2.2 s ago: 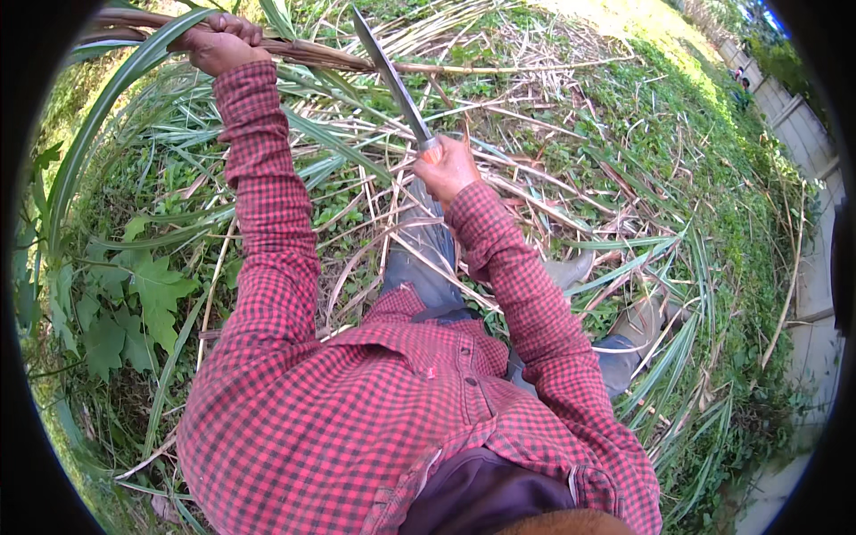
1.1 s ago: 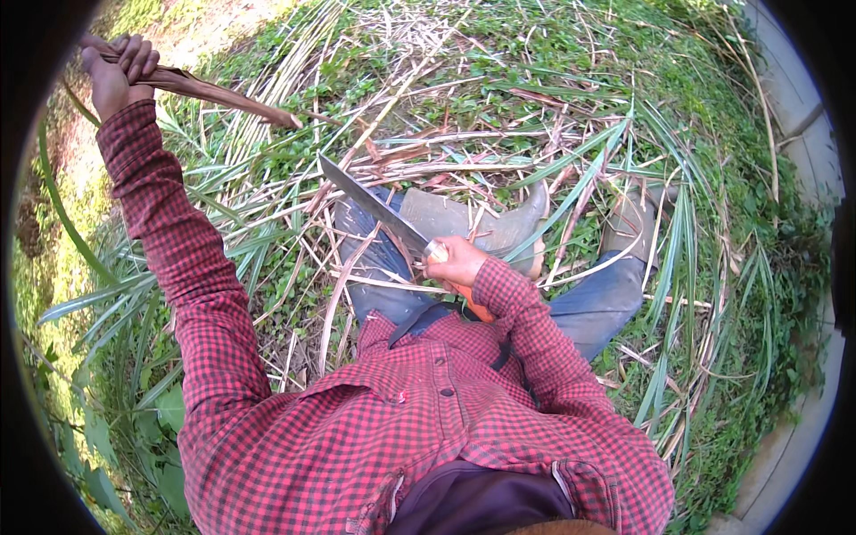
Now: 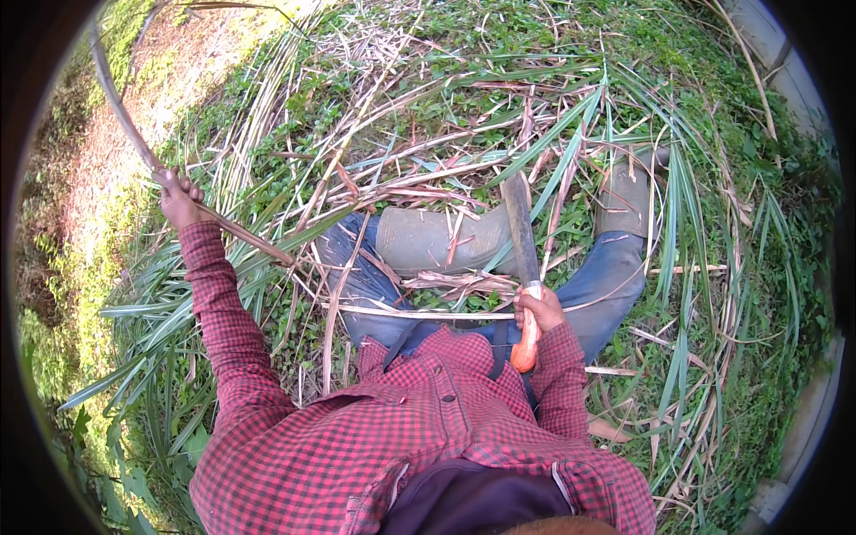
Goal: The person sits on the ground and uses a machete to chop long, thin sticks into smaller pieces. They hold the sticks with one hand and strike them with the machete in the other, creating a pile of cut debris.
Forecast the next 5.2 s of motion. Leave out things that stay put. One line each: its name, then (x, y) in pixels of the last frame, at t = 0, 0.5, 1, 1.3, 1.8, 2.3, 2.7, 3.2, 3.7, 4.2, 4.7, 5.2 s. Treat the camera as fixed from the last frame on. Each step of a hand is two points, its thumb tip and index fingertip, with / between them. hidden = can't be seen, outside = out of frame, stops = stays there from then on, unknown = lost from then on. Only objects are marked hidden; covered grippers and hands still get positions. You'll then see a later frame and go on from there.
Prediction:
machete with orange handle: (527, 261) (529, 262) (522, 259) (522, 260) (522, 259) (528, 253) (487, 183) (366, 152) (385, 150) (312, 200) (328, 175) (335, 143)
brown cane top with green leaves: (163, 175) (173, 421) stops
long pale cane stalk: (358, 114) (358, 114) (358, 114) (358, 114) (358, 108) (342, 74) (338, 76) (328, 109) (345, 127) (342, 127) (343, 121) (333, 98)
left hand: (171, 173)/(179, 171) (235, 191)/(231, 181) (292, 230)/(286, 234) (298, 260)/(284, 247) (297, 252)/(290, 243) (274, 171)/(263, 162) (262, 131)/(256, 130) (258, 158)/(256, 162) (316, 186)/(300, 185) (313, 185)/(300, 183) (312, 188)/(299, 187) (292, 167)/(279, 160)
right hand: (518, 299)/(521, 291) (520, 298)/(523, 291) (516, 300)/(519, 293) (515, 301)/(518, 295) (513, 299)/(517, 294) (514, 301)/(520, 289) (479, 260)/(485, 241) (374, 217)/(379, 197) (401, 196)/(410, 176) (390, 211)/(377, 188) (395, 190)/(388, 167) (394, 169)/(394, 149)

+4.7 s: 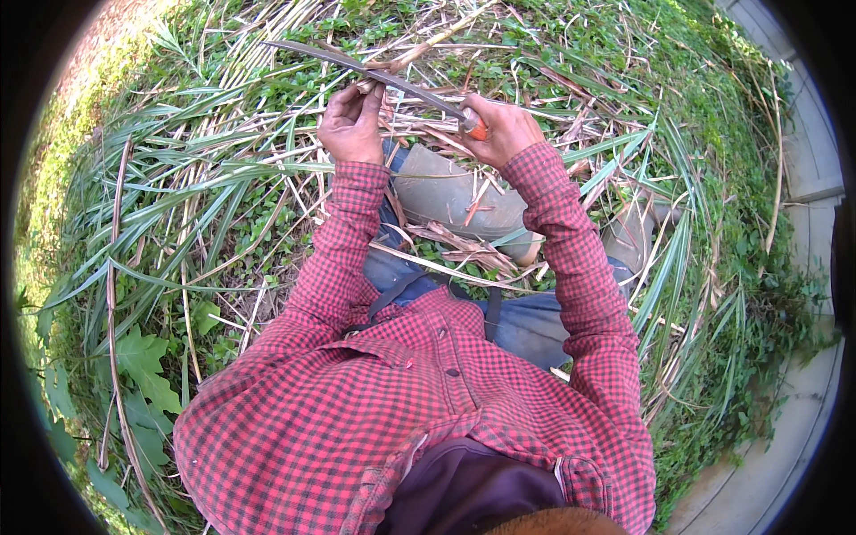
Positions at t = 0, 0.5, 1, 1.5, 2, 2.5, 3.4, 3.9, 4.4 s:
machete with orange handle: (401, 86) (420, 58) (460, 44) (448, 57) (507, 107) (510, 118) (540, 163) (531, 216) (547, 225)
long pale cane stalk: (431, 41) (433, 14) (440, 5) (453, 10) (490, 93) (496, 92) (521, 114) (535, 133) (536, 155)
left hand: (376, 91)/(361, 83) (367, 59)/(355, 45) (372, 44)/(355, 34) (378, 65)/(362, 50) (463, 178)/(460, 153) (458, 149)/(467, 158) (464, 186)/(477, 202) (503, 212)/(504, 225) (516, 229)/(513, 238)
right hand: (464, 134)/(468, 109) (468, 113)/(476, 94) (493, 102)/(503, 89) (496, 113)/(504, 98) (483, 129)/(483, 125) (478, 147)/(484, 140) (518, 200)/(523, 199) (498, 246)/(502, 236) (509, 256)/(513, 248)

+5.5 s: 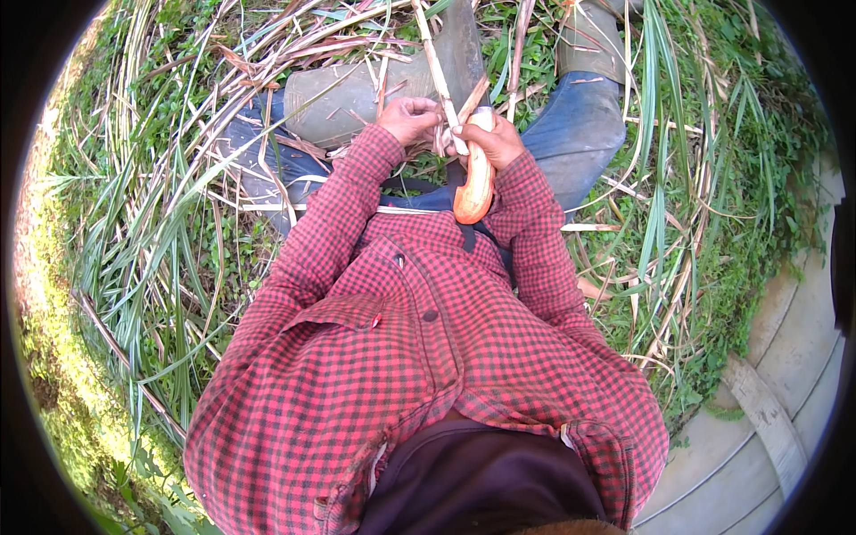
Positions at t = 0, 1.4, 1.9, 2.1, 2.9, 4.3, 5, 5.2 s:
machete with orange handle: (469, 78) (489, 77) (486, 78) (483, 76) (473, 36) outside outside outside
long pale cane stalk: (421, 20) outside outside outside outside hidden hidden hidden
left hand: (440, 116)/(445, 115) (441, 65)/(422, 71) (375, 7)/(374, 19) (364, 19)/(370, 4) (175, 71)/(174, 64) (104, 396)/(108, 354) (134, 464)/(128, 433) (147, 491)/(143, 475)
right hand: (458, 132)/(460, 125) (461, 131)/(470, 118) (460, 132)/(468, 121) (457, 128)/(465, 117) (460, 103)/(483, 86) outside outside outside

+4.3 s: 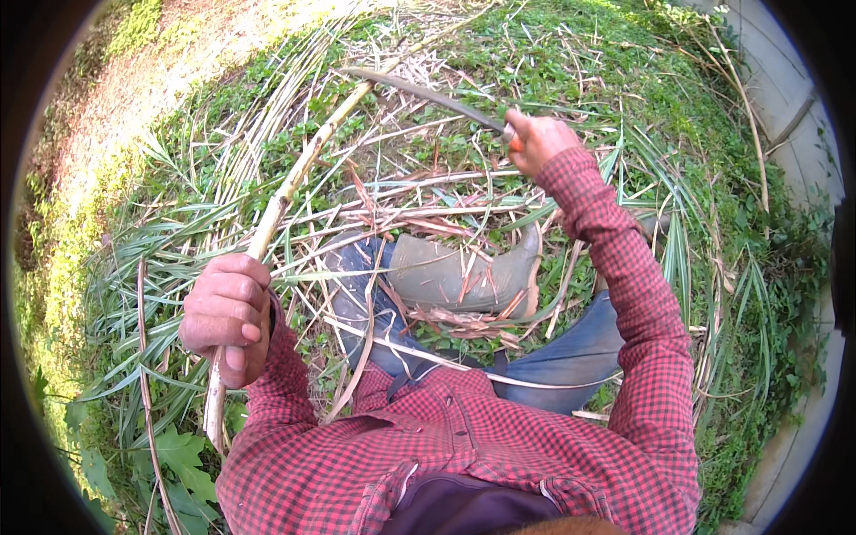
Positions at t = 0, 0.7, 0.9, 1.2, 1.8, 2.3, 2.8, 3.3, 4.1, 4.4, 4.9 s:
machete with orange handle: (452, 104) (403, 106) (439, 88) (410, 111) (429, 117) (429, 118) (458, 232) (491, 245) (491, 245) (476, 248) (481, 251)
long pale cane stalk: (328, 130) (293, 140) (270, 177) (270, 203) (273, 186) (245, 160) (280, 190) (267, 204) (259, 214) (302, 135) (346, 86)
left hand: (245, 351)/(254, 331) (233, 412)/(229, 390) (189, 440)/(191, 428) (170, 418)/(174, 409) (131, 435)/(121, 374) (86, 388)/(85, 316) (174, 339)/(183, 331) (177, 328)/(182, 322) (184, 326)/(182, 320) (163, 323)/(162, 316) (144, 300)/(144, 291)
right hand: (512, 145)/(512, 128) (485, 136)/(484, 120) (482, 127)/(483, 114) (447, 148)/(454, 136) (457, 166)/(466, 155) (449, 173)/(458, 158) (477, 280)/(480, 267) (495, 291)/(497, 283) (497, 291)/(501, 284) (487, 296)/(490, 289) (485, 294)/(490, 288)

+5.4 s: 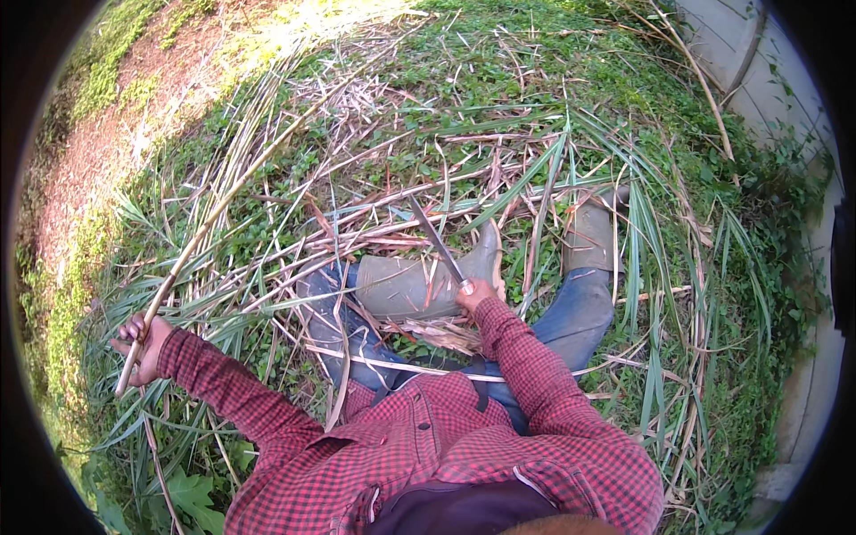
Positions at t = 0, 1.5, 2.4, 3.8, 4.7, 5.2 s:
machete with orange handle: (445, 253) (440, 260) (407, 244) (395, 234) (403, 185) (378, 233)
long pale cane stalk: (247, 174) (342, 213) (346, 244) (339, 244) (327, 242) (328, 254)
left hand: (125, 381)/(113, 335) (333, 248)/(318, 245) (323, 336)/(311, 330) (326, 335)/(325, 359) (315, 383)/(312, 395) (313, 375)/(316, 377)
right hand: (456, 298)/(459, 294) (455, 300)/(463, 292) (445, 257)/(448, 245) (444, 245)/(441, 231) (430, 204)/(433, 195) (411, 245)/(411, 235)

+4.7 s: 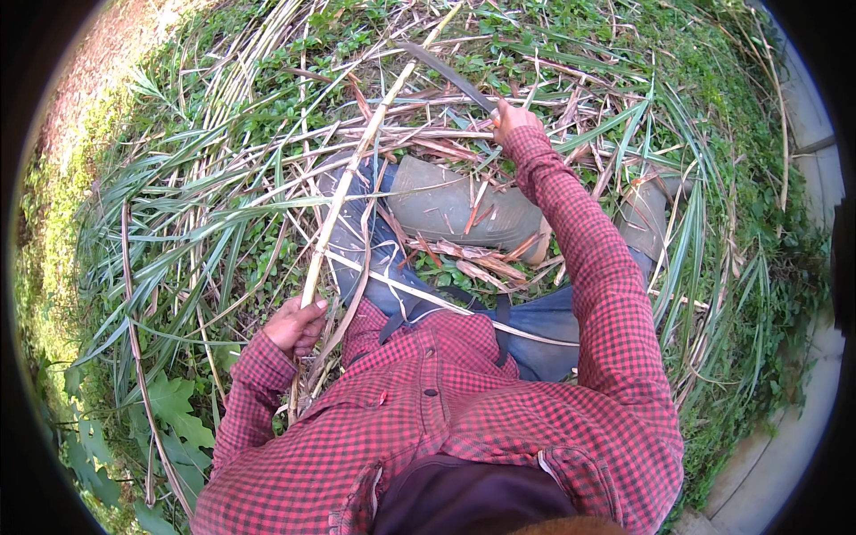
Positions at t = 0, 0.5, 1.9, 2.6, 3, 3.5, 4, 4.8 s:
machete with orange handle: (468, 90) (428, 136) (460, 165) (464, 104) (441, 124) (463, 103) (515, 187) (414, 181)
long pale cane stalk: (368, 136) (365, 150) (399, 169) (397, 149) (381, 133) (380, 135) (391, 114) (355, 111)
left hand: (323, 300)/(318, 314) (322, 289)/(324, 290) (353, 298)/(338, 314) (338, 324)/(326, 336) (345, 304)/(332, 327) (322, 339)/(312, 342) (372, 159)/(355, 147) (299, 206)/(290, 221)
right hand: (495, 119)/(500, 110) (464, 159)/(467, 148) (513, 191)/(514, 177) (514, 121)/(514, 107) (490, 148)/(492, 136) (477, 152)/(487, 139) (501, 238)/(509, 234) (464, 221)/(472, 205)

